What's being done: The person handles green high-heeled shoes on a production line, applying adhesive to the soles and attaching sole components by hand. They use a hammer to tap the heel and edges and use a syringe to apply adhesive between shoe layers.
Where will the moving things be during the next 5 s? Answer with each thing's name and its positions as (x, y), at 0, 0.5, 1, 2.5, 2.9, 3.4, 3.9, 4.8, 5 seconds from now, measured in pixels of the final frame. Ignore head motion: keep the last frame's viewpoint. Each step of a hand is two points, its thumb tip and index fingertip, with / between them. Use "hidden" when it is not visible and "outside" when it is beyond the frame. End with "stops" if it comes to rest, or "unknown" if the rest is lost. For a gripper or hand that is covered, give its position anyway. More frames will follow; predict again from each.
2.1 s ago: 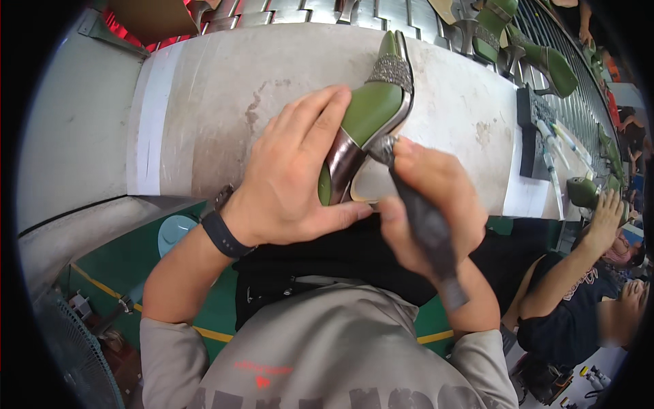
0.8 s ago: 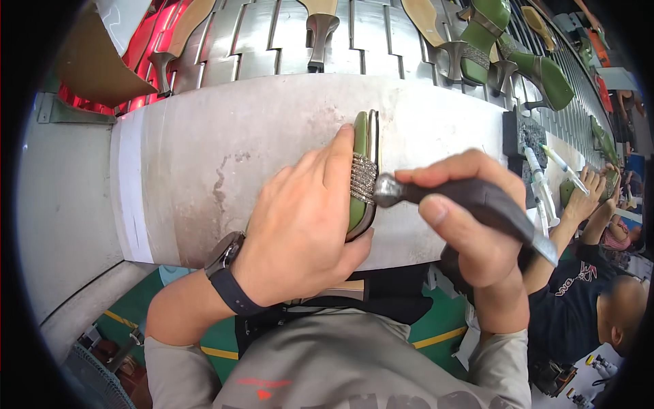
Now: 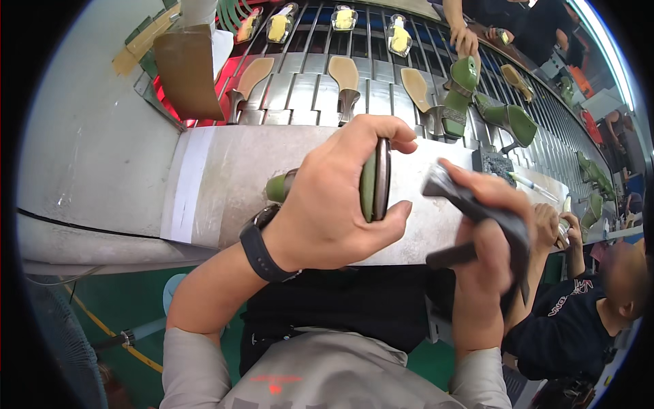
green high-heeled shoe with attached sole: (353, 184) (329, 230) (297, 215) (296, 213) (300, 215) (299, 215) (297, 215) (315, 246) (319, 250)
cobbler's hammer: (488, 225) (492, 242) (395, 346) (413, 196) (397, 178) (407, 190) (398, 178) (416, 184) (416, 184)
left hand: (396, 197)/(406, 133) (393, 261)/(410, 205) (352, 262)/(323, 228) (334, 255)/(332, 245) (338, 258)/(336, 249) (338, 254)/(336, 245) (337, 253)/(335, 245) (342, 294)/(340, 281) (344, 301)/(346, 294)
right hand: (462, 218)/(457, 182) (449, 281)/(438, 229) (350, 336)/(356, 309) (358, 137)/(351, 157) (310, 129)/(322, 150) (352, 134)/(347, 151) (330, 126)/(332, 146) (384, 217)/(374, 187) (351, 233)/(344, 188)

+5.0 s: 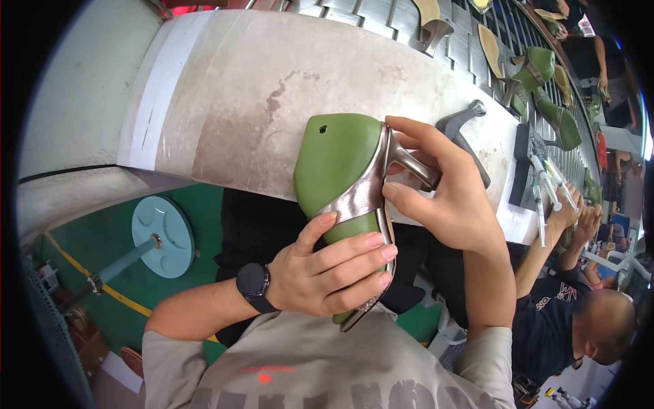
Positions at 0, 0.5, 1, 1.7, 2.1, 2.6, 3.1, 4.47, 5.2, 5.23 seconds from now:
green high-heeled shoe with attached sole: (349, 202) (352, 204) (357, 203) (397, 210) (396, 214) (400, 213) (401, 211) (396, 209) stops
adhesive syringe with green tip: (545, 182) (545, 182) (545, 182) (545, 182) (551, 199) (464, 261) (466, 249) (482, 271) (557, 194) (557, 194)
left hand: (368, 272)/(382, 272) (372, 279)/(384, 276) (377, 278)/(393, 277) (394, 280)/(415, 263) (405, 281)/(427, 266) (420, 274)/(438, 267) (425, 275)/(440, 268) (418, 271)/(437, 269) (403, 279)/(421, 267) (406, 279)/(422, 267)
right hand: (401, 188)/(400, 122) (394, 190)/(390, 121) (407, 193)/(398, 121) (538, 249)/(548, 229) (544, 200)/(551, 177) (455, 368)/(460, 287) (470, 358)/(459, 270) (524, 346)/(482, 278) (564, 222)/(542, 190) (561, 230)/(539, 197)

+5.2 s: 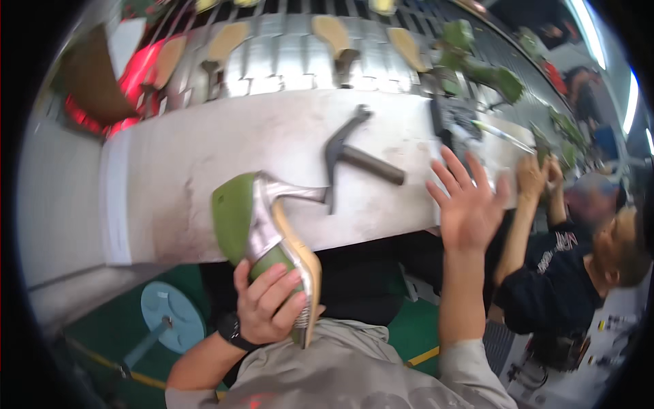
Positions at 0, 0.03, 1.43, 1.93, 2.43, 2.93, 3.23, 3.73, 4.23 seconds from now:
green high-heeled shoe with attached sole: (268, 245) (268, 245) (230, 266) (231, 287) (234, 293) (257, 300) (256, 302) (255, 302) (260, 300)
left hand: (318, 304)/(303, 291) (319, 303)/(306, 291) (155, 211)/(213, 199) (167, 239)/(218, 229) (182, 243)/(222, 230) (230, 259)/(270, 265) (227, 259)/(268, 265) (225, 257)/(267, 267) (227, 253)/(269, 258)
right hand: (504, 168)/(464, 146) (503, 181)/(462, 157) (321, 302)/(313, 248) (307, 333)/(308, 283) (310, 342)/(312, 275) (301, 322)/(305, 316) stops

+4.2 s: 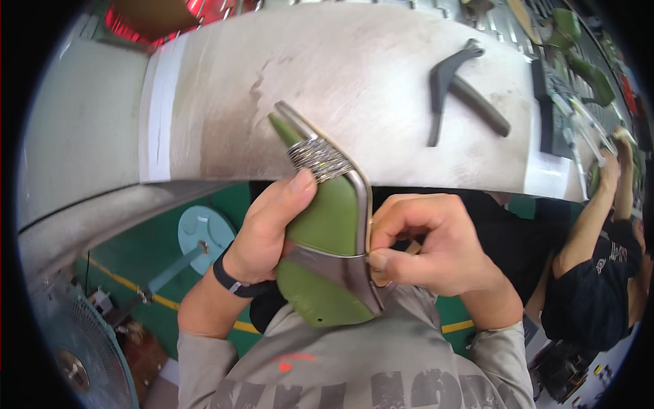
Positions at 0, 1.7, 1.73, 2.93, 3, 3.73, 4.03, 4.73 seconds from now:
green high-heeled shoe with attached sole: (327, 230) (329, 136) (330, 136) (322, 151) (323, 151) (286, 107) (167, 115) (123, 111)
adhesive syringe with green tip: hidden (415, 219) (416, 218) (579, 166) (588, 156) (573, 119) stops
tan sole with metallic heel: (509, 14) (509, 14) (509, 14) (509, 14) (509, 14) (509, 14) (509, 14) (550, 39)
left hand: (297, 167)/(344, 183) (323, 69)/(337, 86) (324, 69)/(337, 86) (311, 84)/(325, 85) (317, 81)/(329, 83) (247, 182)/(258, 111) (128, 150)/(130, 122) (284, 138)/(262, 106)
right hand: (373, 259)/(379, 253) (459, 351)/(422, 254) (459, 352)/(421, 254) (596, 199)/(564, 145) (609, 170)/(585, 130) (315, 215)/(307, 149) (308, 74)/(299, 22) (541, 4)/(548, 12)

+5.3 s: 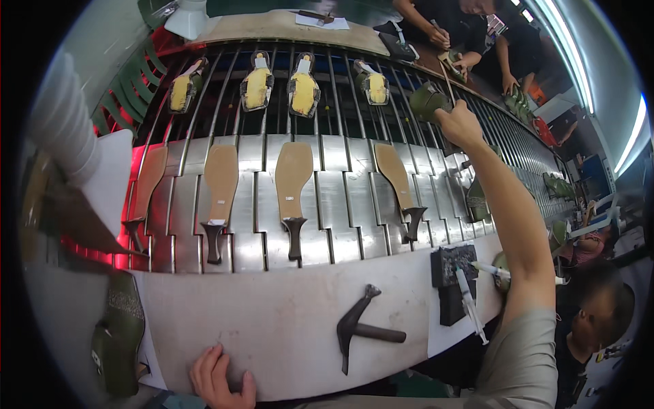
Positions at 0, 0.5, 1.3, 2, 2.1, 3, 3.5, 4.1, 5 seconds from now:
green lasted shoe with yellow glued underside: (429, 102) (226, 362) (215, 364) stops
tan sole with metallic heel: (450, 92) (270, 366) outside outside outside outside outside outside outside
left hand: (242, 371)/(225, 352) outside/(218, 364) outside outside outside outside outside stops
right hand: (437, 111)/(456, 109) (271, 384)/(277, 363) outside/(322, 406) outside/(313, 405) outside/(315, 407) outside outside outside outside

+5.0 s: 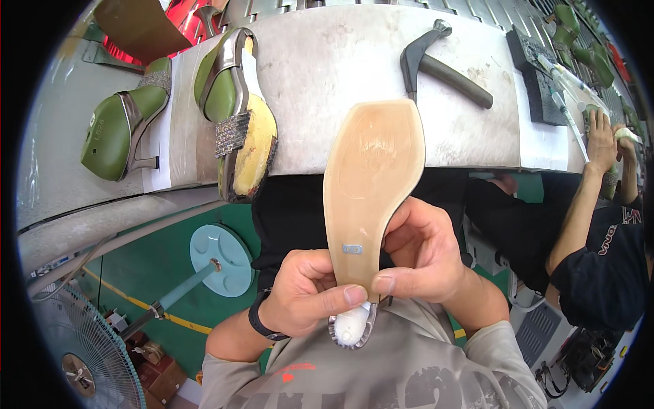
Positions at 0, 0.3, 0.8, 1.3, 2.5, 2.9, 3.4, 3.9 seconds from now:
green lasted shoe with yellow glued underside: (237, 115) (237, 115) (237, 115) (237, 115) (221, 44) (243, 58) (214, 63) (225, 73)
tan sole with metallic heel: (366, 215) (368, 208) (367, 199) (368, 199) (471, 117) (321, 155) (249, 129) (236, 144)
left hand: (357, 291)/(377, 270) (358, 289)/(377, 267) (364, 282)/(374, 264) (365, 279)/(371, 261) (108, 14)/outside (126, 15)/outside (144, 177)/outside (88, 56)/outside
right hand: (375, 282)/(375, 235) (375, 279)/(376, 238) (373, 272)/(376, 245) (375, 272)/(379, 251) (478, 126)/(443, 112) (323, 163)/(285, 170) (293, 153)/(271, 184) (288, 162)/(268, 189)

